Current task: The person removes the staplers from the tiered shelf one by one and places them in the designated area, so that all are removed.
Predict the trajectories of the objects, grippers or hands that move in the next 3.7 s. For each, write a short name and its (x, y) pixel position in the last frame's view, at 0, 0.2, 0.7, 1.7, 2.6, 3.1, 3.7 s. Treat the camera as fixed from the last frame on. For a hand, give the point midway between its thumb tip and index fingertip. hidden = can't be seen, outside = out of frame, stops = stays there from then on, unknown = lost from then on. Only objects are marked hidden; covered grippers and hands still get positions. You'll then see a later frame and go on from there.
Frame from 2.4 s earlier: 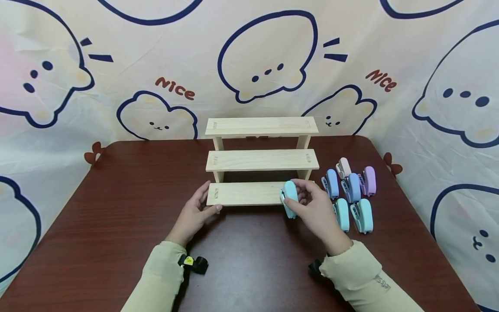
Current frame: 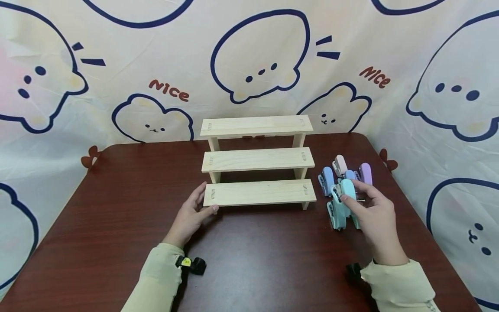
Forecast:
light turquoise mini stapler: (345, 197) (350, 197) (363, 196) (377, 198) (378, 204) stops
right hand: (342, 187) (348, 187) (361, 187) (375, 188) (376, 194) stops

